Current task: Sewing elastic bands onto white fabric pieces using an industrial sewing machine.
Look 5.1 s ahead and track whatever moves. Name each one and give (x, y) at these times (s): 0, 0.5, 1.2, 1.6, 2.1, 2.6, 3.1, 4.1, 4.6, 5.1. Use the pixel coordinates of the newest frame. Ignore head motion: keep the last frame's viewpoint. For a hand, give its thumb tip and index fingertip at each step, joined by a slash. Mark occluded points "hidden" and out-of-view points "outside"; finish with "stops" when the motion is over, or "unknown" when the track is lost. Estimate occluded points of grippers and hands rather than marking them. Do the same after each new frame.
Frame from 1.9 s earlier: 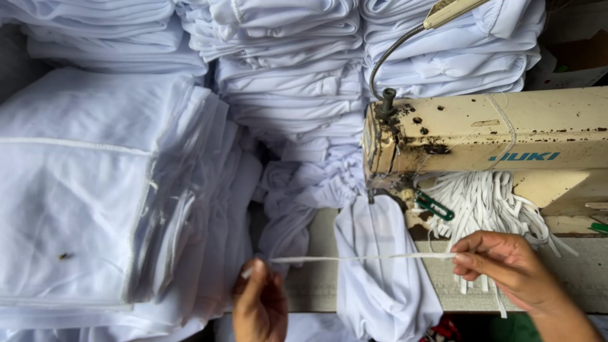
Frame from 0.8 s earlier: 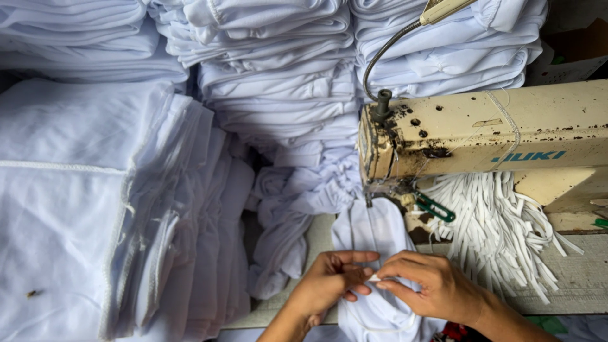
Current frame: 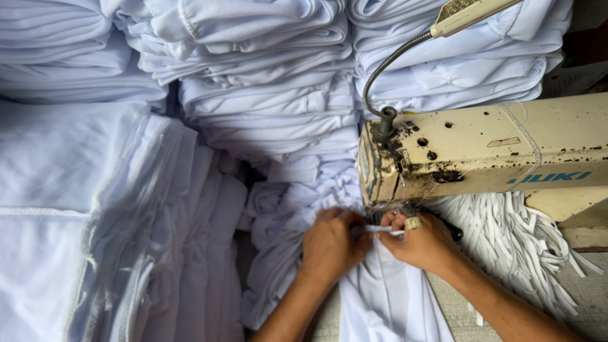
white fabric piece: (389, 294) (388, 286) (399, 296) (406, 307) (361, 300) (358, 295) (359, 304) (341, 288) (345, 304) (343, 291)
green thread snips: (450, 229) (450, 229) (450, 229) (450, 229) (428, 222) (406, 218) (411, 216) (454, 223) stops
left hand: (368, 238)/(364, 228) (351, 243)/(371, 231) (383, 249)/(381, 220) (405, 252)/(382, 216) (372, 244)/(376, 230) (376, 243)/(382, 231) (377, 257)/(384, 233) (361, 290)/(376, 263) outside (401, 334)/(369, 328)
right hand: (376, 236)/(387, 230) (400, 238)/(376, 229) (481, 228)/(486, 214) unknown

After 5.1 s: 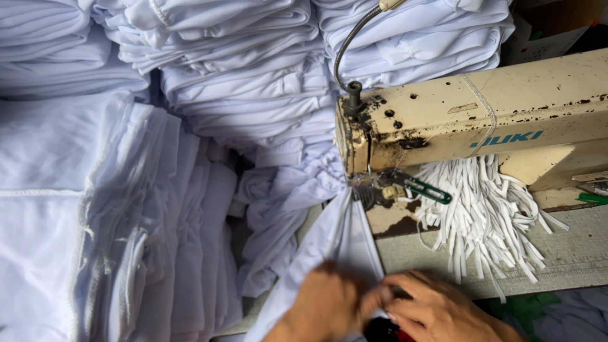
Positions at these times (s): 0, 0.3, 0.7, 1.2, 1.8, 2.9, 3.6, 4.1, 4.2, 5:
white fabric piece: (328, 256) (338, 252) (330, 256) (328, 244) (330, 263) (328, 257) (344, 271) (336, 263) (336, 262) (332, 242)
left hand: (384, 294)/(357, 293) (351, 261)/(373, 238) (334, 224)/(344, 203) (340, 262)/(339, 252) (380, 324)/(386, 316) (338, 227)/(348, 209) (371, 229)/(359, 221) (390, 334)/(399, 314) (387, 321)/(380, 317) (356, 233)/(344, 228)
right hand: (393, 313)/(386, 309) (386, 308)/(382, 307) (371, 247)/(363, 245) (361, 255)/(353, 234) (393, 294)/(389, 287) (371, 241)/(361, 238) (369, 312)/(385, 307) (397, 302)/(383, 284) (397, 310)/(394, 312) (372, 247)/(364, 246)

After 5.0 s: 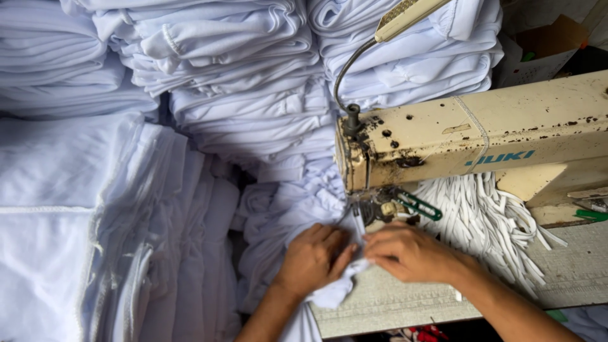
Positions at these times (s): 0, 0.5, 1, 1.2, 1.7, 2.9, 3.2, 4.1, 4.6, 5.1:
white fabric piece: (333, 256) (334, 268) (328, 255) (329, 250) (325, 249) (327, 242) (321, 234) (322, 250) (290, 273) (290, 273)
left hand: (355, 247)/(344, 243) (366, 322)/(368, 311) (363, 288)/(376, 265) (365, 296)/(370, 267) (340, 261)/(359, 245) (344, 260)/(351, 241) (357, 268)/(351, 259) (319, 289)/(324, 252) outside outside
right hand: (372, 261)/(364, 260) (396, 341)/(376, 324) (392, 341)/(385, 340) (390, 338)/(383, 338) (366, 279)/(364, 276) (368, 274)/(359, 270) (363, 301)/(361, 294) (353, 304)/(339, 259) outside/(339, 336) outside/(321, 333)

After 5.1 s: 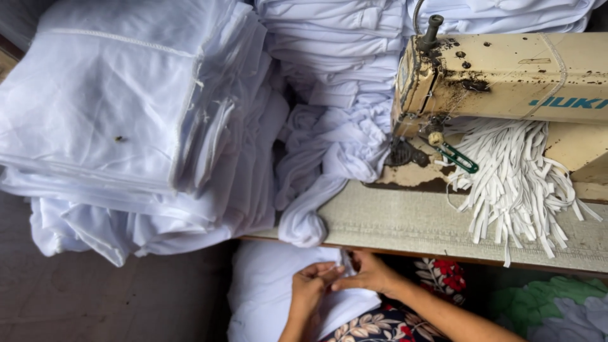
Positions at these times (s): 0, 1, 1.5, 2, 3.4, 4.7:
white fabric piece: (328, 285) (335, 287) (338, 287) (324, 272) (400, 217) (405, 205)

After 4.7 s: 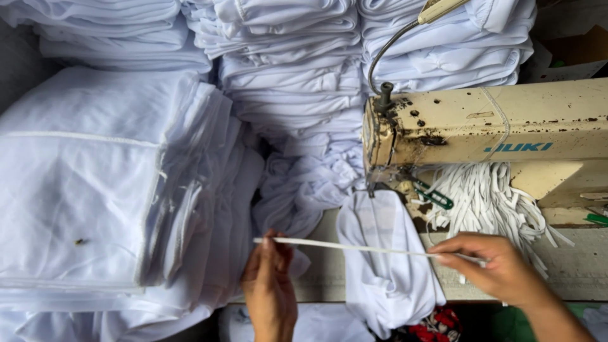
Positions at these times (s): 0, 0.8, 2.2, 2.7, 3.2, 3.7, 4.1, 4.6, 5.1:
green thread snips: (433, 195) (433, 195) (433, 195) (433, 195) (433, 195) (433, 195) (433, 195) (423, 186) (398, 190)
white fabric piece: (385, 261) (385, 261) (385, 261) (388, 242) (395, 242) (390, 238) (379, 237) (359, 232) (362, 226)
white elastic band: (351, 247) (373, 284) (377, 206) (374, 201) (383, 206) (376, 205) (370, 203) (363, 202) (368, 202)
left hand: (269, 246)/(275, 233) (369, 268)/(370, 237) (373, 209)/(371, 204) (357, 208)/(366, 206) (372, 209)/(375, 199) (399, 214)/(380, 186) (388, 211)/(383, 191) (361, 209)/(372, 205) (373, 210)/(385, 203)
right hand: (440, 263)/(430, 253) (384, 279)/(375, 272) (382, 212)/(381, 206) (393, 206)/(377, 206) (406, 209)/(397, 198) unknown

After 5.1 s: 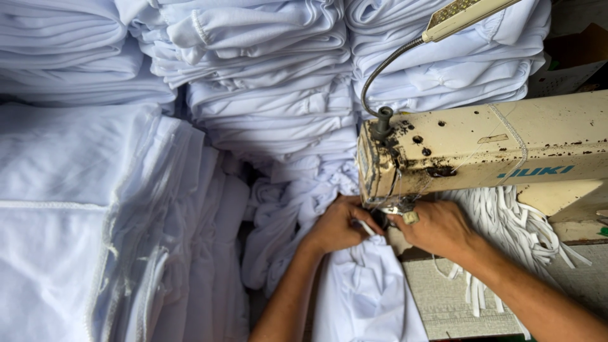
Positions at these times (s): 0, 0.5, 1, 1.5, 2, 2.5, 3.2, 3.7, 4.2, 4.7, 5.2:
white fabric piece: (295, 228) (317, 229) outside hidden hidden hidden hidden hidden hidden hidden hidden
green thread snips: (397, 211) (454, 223) stops
bunch of gathered white fabric pieces: (290, 207) (300, 210) (462, 335) outside hidden hidden hidden hidden hidden hidden hidden
white fabric piece: (369, 290) (399, 333) (399, 333) (399, 333) outside (349, 277) (345, 291) (333, 282) (326, 262) (331, 258) (335, 276)
white elastic band: (367, 228) (359, 236) (359, 236) (359, 236) (359, 236) hidden hidden hidden (364, 264) (355, 238) hidden
left hand: (373, 236)/(385, 227) (326, 224)/(307, 189) (382, 327)/(376, 304) (355, 313)/(362, 300) (384, 305)/(384, 293) (277, 290)/(290, 267) outside/(408, 338) (369, 288)/(372, 273) (357, 246)/(367, 229) (360, 282)/(358, 265) (389, 295)/(374, 292)
right hand: (392, 217)/(416, 225) (416, 275)/(412, 232) outside outside/(550, 338) outside/(458, 314) (375, 316)/(374, 312) (406, 322)/(399, 276) (397, 335)/(388, 331) (384, 275)/(377, 272) (375, 273)/(370, 252) (395, 329)/(400, 336)

